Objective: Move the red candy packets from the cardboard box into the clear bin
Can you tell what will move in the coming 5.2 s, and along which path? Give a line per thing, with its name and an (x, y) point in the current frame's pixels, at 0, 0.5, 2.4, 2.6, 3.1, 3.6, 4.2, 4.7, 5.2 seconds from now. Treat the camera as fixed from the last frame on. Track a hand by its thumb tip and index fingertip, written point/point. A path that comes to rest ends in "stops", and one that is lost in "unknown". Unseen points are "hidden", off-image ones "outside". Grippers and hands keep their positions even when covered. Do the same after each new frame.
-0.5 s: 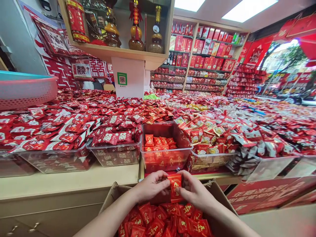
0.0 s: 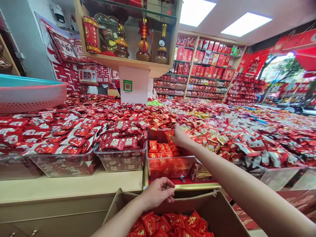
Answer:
red candy packet: hidden hidden hidden hidden (176, 187) (174, 183) (178, 183) (178, 189) (169, 140)
red candy packet: hidden hidden hidden hidden (180, 207) (177, 202) (177, 207) (177, 218) (176, 219)
left hand: (177, 190)/(175, 188) (176, 191)/(175, 190) (180, 197)/(180, 195) (181, 197)/(180, 195) (174, 188)/(179, 176) (179, 194)/(179, 181) (182, 194)/(185, 190) (182, 208)/(182, 202) (181, 208)/(182, 199)
right hand: (173, 136)/(173, 128) (179, 151)/(173, 144) outside/(156, 228) outside (179, 191)/(182, 191) (182, 177)/(183, 184) (181, 178)/(182, 181) (180, 184)/(179, 182) (168, 138)/(166, 135)

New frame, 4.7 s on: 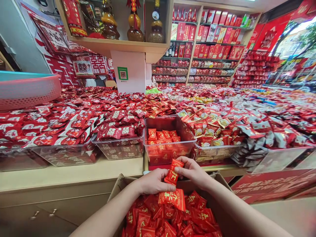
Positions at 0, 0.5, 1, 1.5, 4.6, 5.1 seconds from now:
red candy packet: (174, 172) (164, 126) hidden hidden hidden hidden
left hand: (177, 189)/(179, 184) (176, 189)/(178, 181) (175, 193)/(178, 183) (175, 189)/(178, 182) (175, 175)/(174, 175) (176, 175)/(174, 175)
right hand: (175, 168)/(175, 166) (162, 124)/(161, 121) (151, 141)/(151, 137) (149, 135)/(153, 136) unknown

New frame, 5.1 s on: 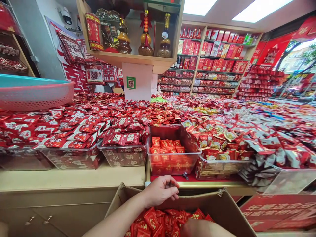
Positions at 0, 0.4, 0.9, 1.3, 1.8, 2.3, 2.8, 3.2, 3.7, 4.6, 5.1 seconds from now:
red candy packet: hidden (186, 195) (185, 193) (186, 195) (188, 193) (189, 194) (185, 187) (184, 188) (183, 181) (181, 180) (182, 176)
red candy packet: hidden (191, 210) (184, 213) (184, 213) (177, 211) (183, 226) (180, 223) (179, 219) (180, 219) (179, 219) (178, 226)
left hand: (180, 189)/(179, 189) (189, 213)/(190, 183) (186, 192)/(189, 201) (185, 190)/(191, 200) (177, 183)/(190, 205) (190, 199)/(191, 212) (185, 195)/(186, 207) (185, 196)/(183, 199) (182, 191)/(183, 199) (181, 190)/(178, 201) (181, 200)/(180, 206)

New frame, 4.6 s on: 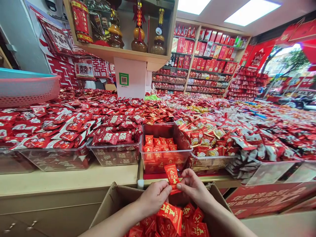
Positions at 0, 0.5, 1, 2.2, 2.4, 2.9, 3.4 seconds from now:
red candy packet: (170, 214) (169, 221) (168, 222) (167, 225) (167, 200) (159, 181) (168, 178)
left hand: (172, 187)/(170, 197) (173, 196)/(172, 201) (170, 201)/(172, 203) (172, 201)/(173, 204) (166, 180)/(168, 184) (156, 168)/(159, 169) (171, 187)/(171, 180)
right hand: (177, 185)/(182, 179) (183, 178)/(185, 180) (167, 137)/(166, 137) (167, 140)/(166, 141) (167, 139)/(166, 139) (161, 174)/(169, 179) (171, 182)/(173, 182)

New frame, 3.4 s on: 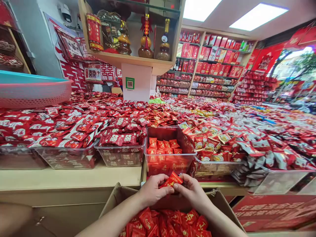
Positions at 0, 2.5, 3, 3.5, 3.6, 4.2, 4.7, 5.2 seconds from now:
red candy packet: hidden hidden hidden hidden hidden (166, 196) (171, 190) (173, 183)
left hand: (175, 191)/(175, 184) (172, 190)/(172, 191) (172, 190)/(172, 190) (173, 202)/(179, 194) (171, 228)/(185, 200) (176, 215)/(178, 189) (176, 203)/(178, 185) (178, 196)/(177, 194)

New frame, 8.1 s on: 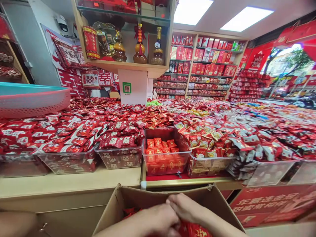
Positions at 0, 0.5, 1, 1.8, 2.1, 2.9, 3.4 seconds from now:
red candy packet: hidden (175, 184) (172, 183) (168, 178) (170, 181) (176, 144) hidden
red candy packet: hidden (165, 199) (165, 207) (164, 200) (164, 199) (163, 213) (162, 213)
right hand: (169, 202)/(171, 214) (178, 182)/(174, 183) (174, 188)/(173, 185) (174, 192)/(168, 179) (175, 185)/(175, 172) (177, 151)/(177, 146) (149, 152)/(152, 148)

